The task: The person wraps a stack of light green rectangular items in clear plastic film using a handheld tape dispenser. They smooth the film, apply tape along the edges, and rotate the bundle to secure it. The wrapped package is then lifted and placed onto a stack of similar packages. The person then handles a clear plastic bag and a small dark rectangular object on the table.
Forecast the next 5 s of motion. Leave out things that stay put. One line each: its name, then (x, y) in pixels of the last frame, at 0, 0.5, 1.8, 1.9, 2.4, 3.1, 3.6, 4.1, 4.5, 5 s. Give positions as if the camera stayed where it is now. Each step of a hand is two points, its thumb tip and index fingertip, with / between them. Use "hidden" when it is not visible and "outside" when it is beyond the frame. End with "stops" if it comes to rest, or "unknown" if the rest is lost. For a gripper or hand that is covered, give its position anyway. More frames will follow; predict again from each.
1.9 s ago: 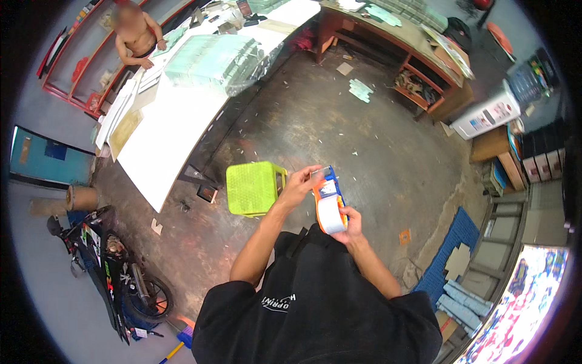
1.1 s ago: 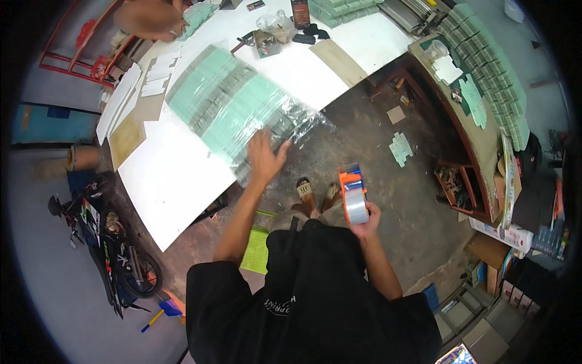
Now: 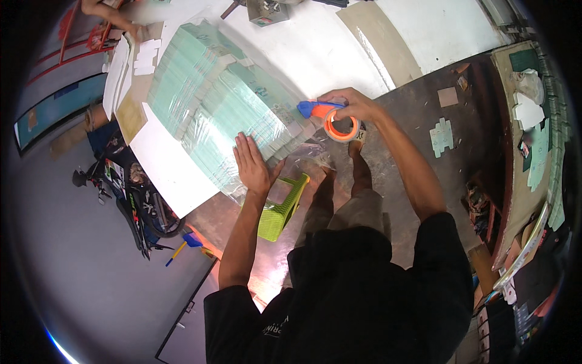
orange and blue tape dispenser: (331, 119) (329, 116) (321, 104) (320, 104) (337, 113) (337, 112) (321, 106) (318, 111) (323, 121) (323, 123)
left hand: (282, 159)/(248, 137) (280, 157)/(248, 136) (280, 161)/(248, 137) (281, 160)/(249, 136) (311, 108)/(306, 98) (270, 94)/(264, 82) (273, 114)/(252, 89) stops
right hand: (336, 119)/(322, 103) (338, 114)/(324, 104) (323, 99)/(315, 89) (323, 99)/(315, 90) (352, 109)/(335, 97) (351, 106)/(338, 99) (327, 107)/(308, 91) (324, 114)/(309, 96) (329, 126)/(316, 102) (332, 132)/(318, 107)

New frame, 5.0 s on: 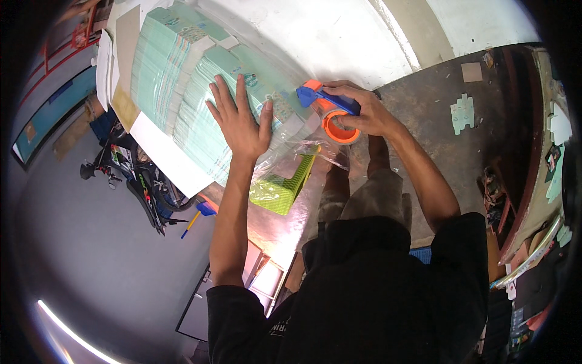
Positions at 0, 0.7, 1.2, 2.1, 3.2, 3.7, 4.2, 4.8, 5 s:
orange and blue tape dispenser: (331, 110) (325, 104) (329, 108) (338, 128) (345, 122) (347, 119) (352, 123) (348, 121) (337, 131)
right hand: (341, 120)/(325, 90) (333, 111)/(319, 82) (342, 117)/(324, 88) (347, 139)/(337, 104) (355, 131)/(339, 96) (359, 125)/(343, 93) (359, 134)/(347, 95) (359, 127)/(342, 97) (349, 139)/(341, 105)

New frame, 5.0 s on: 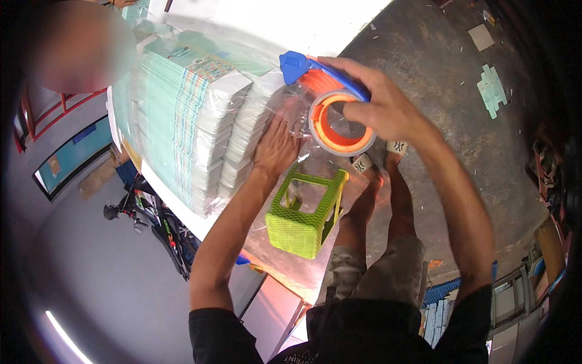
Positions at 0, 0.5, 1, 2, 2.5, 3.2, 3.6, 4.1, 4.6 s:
orange and blue tape dispenser: (330, 103) (310, 210) (286, 198) (275, 202) (274, 203) (281, 208) (280, 211) (283, 213) (289, 213)
left hand: (302, 136)/(295, 110) (316, 125)/(309, 94) (333, 121)/(330, 94) (304, 262)/(300, 258) (244, 205)/(249, 193) (269, 198)/(268, 193) (257, 237)/(257, 227) (251, 206)/(253, 198) (315, 246)/(317, 229)
right hand: (351, 111)/(324, 64) (320, 232)/(321, 182) (290, 215)/(295, 168) (282, 215)/(281, 171) (281, 214)/(279, 171) (290, 221)/(285, 178) (287, 220)/(286, 180) (288, 225)/(288, 183) (298, 224)/(288, 183)

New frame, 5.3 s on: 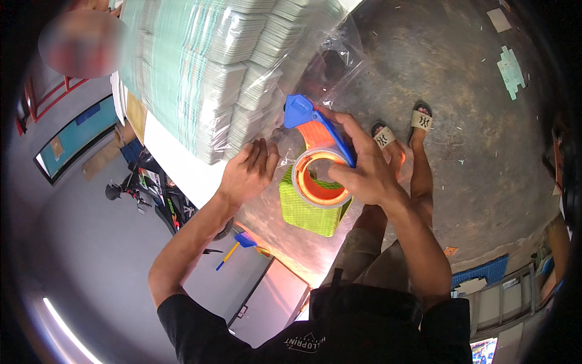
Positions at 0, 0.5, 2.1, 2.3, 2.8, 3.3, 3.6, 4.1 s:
orange and blue tape dispenser: (319, 152) (315, 155) (373, 93) (350, 122) (314, 173) (270, 154) (269, 152) (272, 173)
plastic-wrapped bundle of light green cartons: (218, 68) (218, 68) (216, 19) (225, 9) (225, 7) (229, 6) (227, 12) (227, 12)
left hand: (265, 159)/(266, 149) (254, 152)/(259, 141) (297, 61)/(294, 58) (299, 55)/(297, 51) (295, 52)/(296, 45) (295, 34)/(302, 29) (308, 44)/(316, 9) (277, 123)/(215, 58)
right hand: (330, 166)/(325, 115) (318, 170)/(322, 119) (381, 112)/(397, 60) (347, 146)/(379, 93) (309, 189)/(337, 154) (269, 172)/(291, 133) (272, 172)/(289, 130) (272, 188)/(286, 144)

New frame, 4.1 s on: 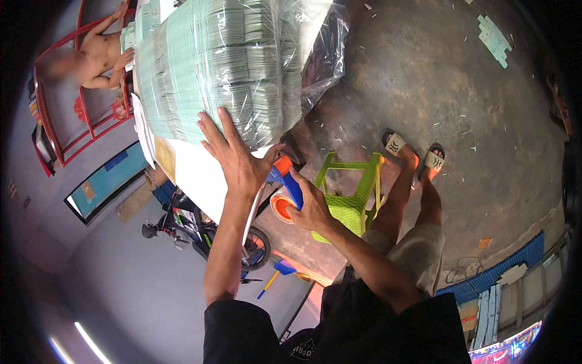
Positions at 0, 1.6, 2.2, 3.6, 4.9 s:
orange and blue tape dispenser: (286, 189) outside outside stops
plastic-wrapped bundle of light green cartons: (218, 71) (220, 80) (230, 67) (204, 73) (184, 72)
left hand: (279, 147)/(219, 107) (263, 178)/(254, 162) (281, 179)/(284, 160) (343, 106)/(352, 102) (289, 59)/(236, 50)
right hand: (288, 203)/(292, 163) outside outside (335, 16)/(358, 22) (302, 4)/(314, 13)

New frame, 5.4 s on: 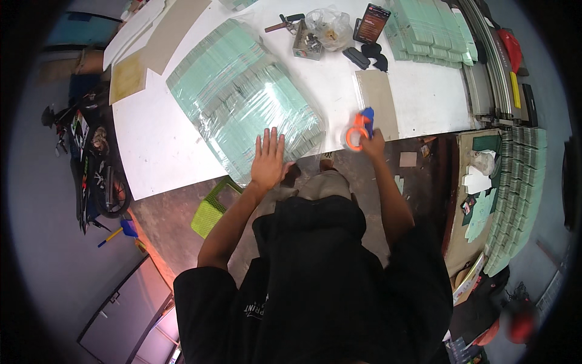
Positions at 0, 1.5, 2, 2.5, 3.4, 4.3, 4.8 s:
orange and blue tape dispenser: (359, 130) (363, 109) (363, 109) (363, 109) (363, 109) (363, 110) (323, 169)
plastic-wrapped bundle of light green cartons: (246, 98) (255, 112) (254, 108) (250, 108) (246, 102) stops
left hand: (292, 162)/(281, 135) (285, 178)/(287, 179) (288, 171)/(290, 175) (279, 179)/(284, 175) (300, 172)/(262, 155) (297, 157)/(291, 126) (295, 159)/(290, 130)
right hand: (362, 136)/(368, 130) (325, 154)/(323, 155) (319, 151)/(325, 151) (316, 152)/(319, 153) (313, 143)/(311, 143) (364, 118)/(375, 113) (333, 166)/(324, 162)

